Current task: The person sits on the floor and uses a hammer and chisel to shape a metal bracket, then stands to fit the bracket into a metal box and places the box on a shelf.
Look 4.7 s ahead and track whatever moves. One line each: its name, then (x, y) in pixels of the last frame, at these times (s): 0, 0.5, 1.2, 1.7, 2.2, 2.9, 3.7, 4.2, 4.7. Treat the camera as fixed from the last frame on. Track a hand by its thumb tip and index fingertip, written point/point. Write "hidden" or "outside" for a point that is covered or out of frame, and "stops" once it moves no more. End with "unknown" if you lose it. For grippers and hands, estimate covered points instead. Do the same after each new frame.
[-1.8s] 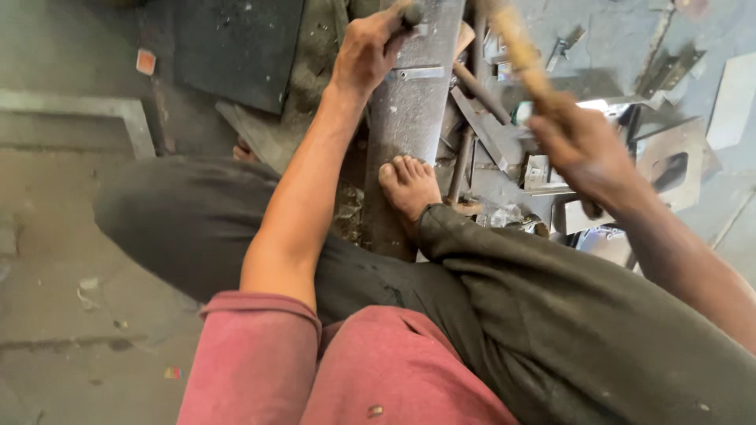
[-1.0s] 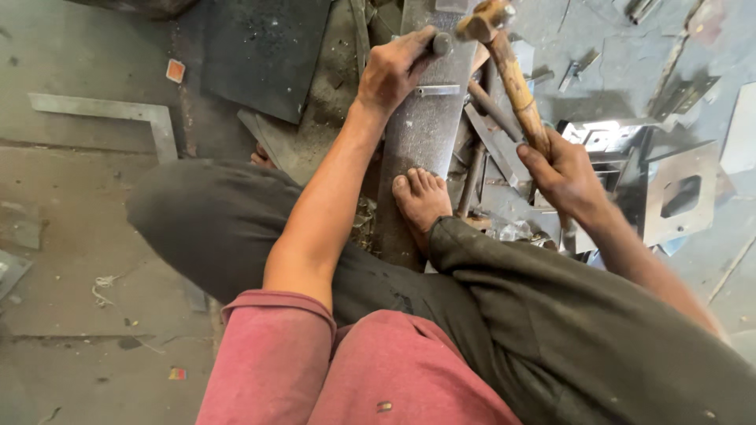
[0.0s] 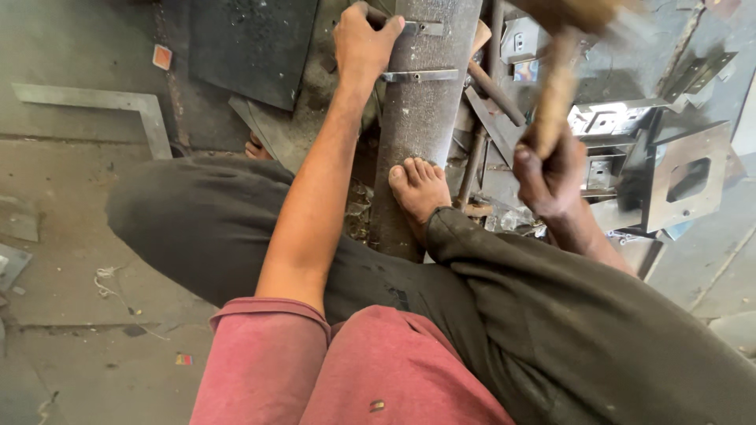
small hammer with bamboo-like handle: (556, 85) (502, 108) (506, 98) (498, 118) (504, 123) (467, 173) (460, 166) (460, 166) hidden
short dark steel punch: (376, 15) (379, 24) (372, 62) (373, 58) (372, 52) (354, 109) (346, 87) (338, 68) (250, 198)
narrow metal strip bracket: (417, 27) (420, 28) (416, 28) hidden hidden (369, 31) outside (312, 0) (189, 132)
narrow metal strip bracket: (421, 76) (421, 76) (423, 77) (423, 74) (419, 53) stops
T-handle tap wrench: hidden hidden hidden hidden hidden hidden hidden (542, 145) (545, 130)
left hand: (399, 19)/(381, 24) (400, 18)/(380, 17) (393, 70)/(377, 72) (396, 67)/(376, 68) (400, 62)/(376, 47) (367, 64)/(365, 67) outside outside/(326, 40) (128, 163)/(226, 187)
right hand: (522, 149)/(526, 146) (486, 139)/(500, 126) (509, 160)/(509, 159) (503, 172)/(513, 168) (493, 167)/(500, 165) (450, 203)/(454, 199) (496, 197)/(498, 191) (529, 126)/(532, 126) (544, 129)/(540, 117)

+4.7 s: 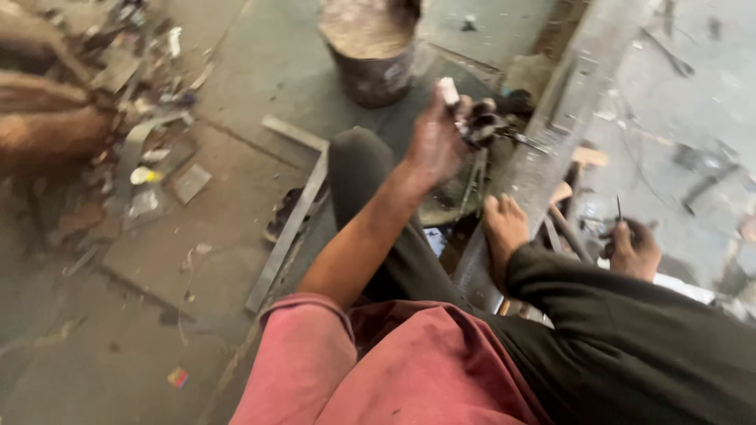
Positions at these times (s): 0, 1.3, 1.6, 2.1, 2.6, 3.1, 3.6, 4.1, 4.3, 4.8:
narrow metal strip bracket: (450, 97) (479, 143) (493, 138) (511, 140) (520, 146) (541, 156) (528, 161) (544, 175) (520, 167) (553, 188)
T-handle tap wrench: (621, 229) (494, 168) (508, 162) (528, 169) (546, 170) (558, 196) (552, 186) (552, 213) (562, 189) (560, 227)
left hand: (434, 86)/(459, 119) (506, 135)/(500, 144) (523, 137)/(496, 148) (539, 150)/(519, 148) (543, 158)/(531, 144) (561, 182)/(557, 146) (549, 178)/(539, 164) (558, 204)/(544, 177) (551, 183)/(537, 165) (562, 212)/(561, 189)
right hand: (621, 224)/(617, 222) (489, 162)/(482, 145) (498, 164)/(499, 154) (533, 153)/(526, 161) (540, 172)/(545, 162) (561, 188)/(552, 189) (540, 193)/(549, 181) (553, 203)/(534, 204) (557, 191)/(570, 170) (558, 198)/(547, 221)

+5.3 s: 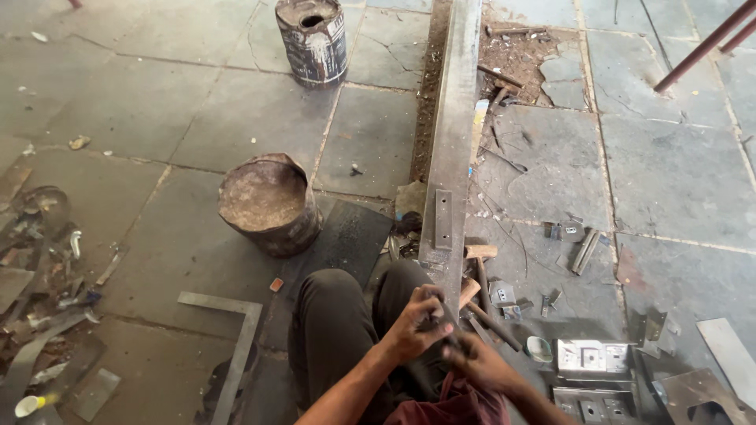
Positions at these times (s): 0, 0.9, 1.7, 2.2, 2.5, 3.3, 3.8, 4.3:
narrow metal strip bracket: (433, 314) (432, 305) (428, 302) (438, 296) (436, 291) (436, 281) (449, 285) (444, 282)
T-handle tap wrench: (455, 341) (458, 322) (463, 325) (471, 321) (468, 316) (474, 310) (481, 311) (475, 306)
left hand: (449, 326)/(436, 319) (456, 326)/(440, 313) (458, 322)/(440, 303) (461, 314)/(448, 288) (461, 312)/(449, 281) (465, 302)/(450, 270) (471, 307)/(461, 277) (468, 305)/(457, 275)
right hand: (441, 350)/(439, 343) (476, 328)/(453, 337) (482, 342)/(475, 310) (491, 300)/(472, 295) (476, 316)/(478, 289) (502, 302)/(480, 291) (496, 295)/(487, 280) (484, 306)/(491, 282)

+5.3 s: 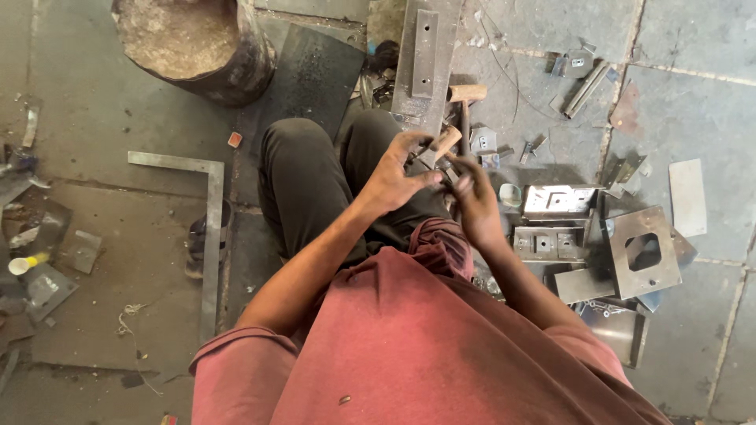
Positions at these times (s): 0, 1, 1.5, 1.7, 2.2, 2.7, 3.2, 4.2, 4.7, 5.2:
narrow metal strip bracket: (417, 155) (405, 155) (406, 158) (403, 155) (392, 150) (393, 148) (392, 143) stops
T-handle tap wrench: (449, 175) (442, 180) (440, 180) (442, 181) (438, 175) (434, 175) (434, 176) (434, 175) (432, 172) (426, 176)
left hand: (439, 177)/(431, 139) (429, 177)/(421, 140) (429, 179)/(420, 143) (425, 173)/(416, 138) (416, 158)/(394, 146) (413, 155)/(395, 138) (413, 152)/(399, 138) (413, 156)/(400, 137) (414, 156)/(400, 132) (412, 152)/(395, 137)
right hand: (447, 188)/(463, 148) (445, 186)/(466, 145) (457, 174)/(432, 161) (450, 185)/(455, 155) (441, 181)/(426, 165) (433, 188)/(422, 170) (436, 189)/(428, 172) (439, 192)/(444, 154) (440, 196)/(439, 173) (429, 190)/(431, 164)

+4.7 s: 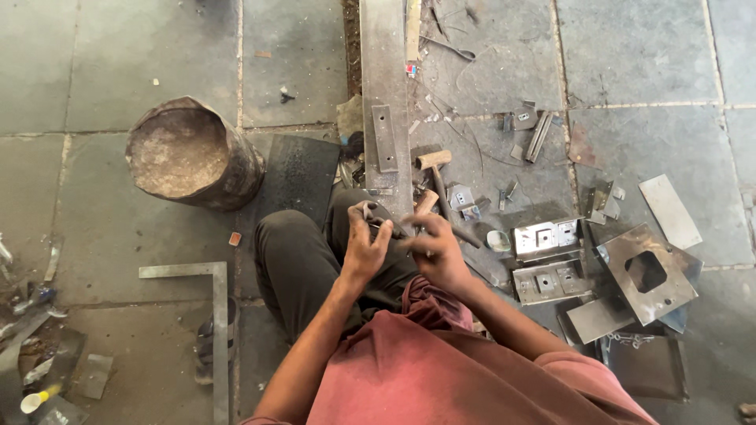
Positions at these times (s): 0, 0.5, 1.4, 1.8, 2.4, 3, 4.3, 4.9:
narrow metal strip bracket: (369, 215) (365, 216) (364, 211) (363, 212) (384, 223) (414, 238) (379, 163) (394, 143)
T-handle tap wrench: (404, 235) (399, 239) (399, 238) (405, 237) (409, 247) hidden (428, 230) (433, 230)
left hand: (387, 224)/(372, 206) (384, 221)/(367, 211) (385, 219)/(367, 204) (381, 217)/(365, 203) (395, 226)/(380, 215) (422, 244)/(405, 224) (379, 181)/(383, 173) (378, 145)/(373, 144)
right hand: (417, 255)/(408, 234) (405, 251)/(401, 228) (407, 249)/(395, 242) (410, 248)/(401, 230) (414, 259)/(396, 231) (403, 254)/(403, 239) (419, 242)/(432, 236) (421, 240)/(432, 236)

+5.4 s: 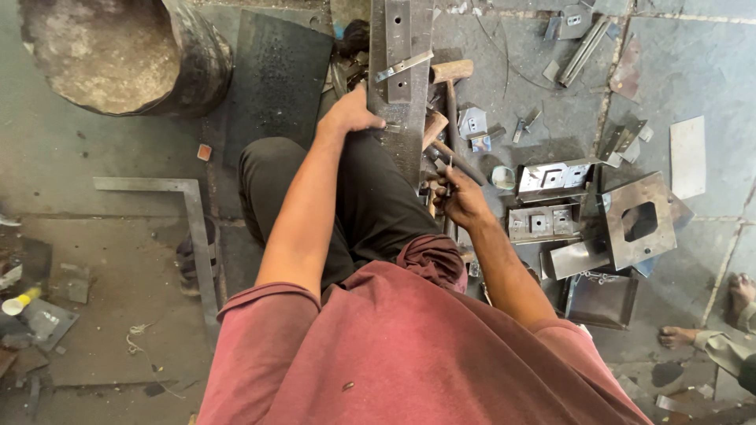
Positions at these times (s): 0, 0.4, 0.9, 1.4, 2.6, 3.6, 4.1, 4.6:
short dark steel punch: (362, 81) (350, 101) (345, 85) (326, 106) hidden hidden hidden hidden
narrow metal strip bracket: (389, 126) (373, 117) hidden hidden (381, 200) (358, 237) (350, 223) (355, 218)
T-handle tap wrench: (444, 175) (445, 181) (443, 171) (429, 128) (412, 152) (389, 226) (370, 220) (388, 214)
left hand: (376, 121)/(361, 88) (349, 106)/(357, 101) (349, 96)/(350, 80) (327, 122)/(320, 113) (355, 188)/(358, 193) (345, 184)/(354, 201) (360, 180)/(363, 199) (387, 210)/(364, 198)
right hand: (450, 167)/(439, 172) (446, 177)/(438, 177) (436, 174)/(440, 164) (421, 127)/(432, 121) (395, 160)/(398, 148) (382, 232)/(377, 213) (365, 219)/(363, 191) (384, 197)/(388, 210)

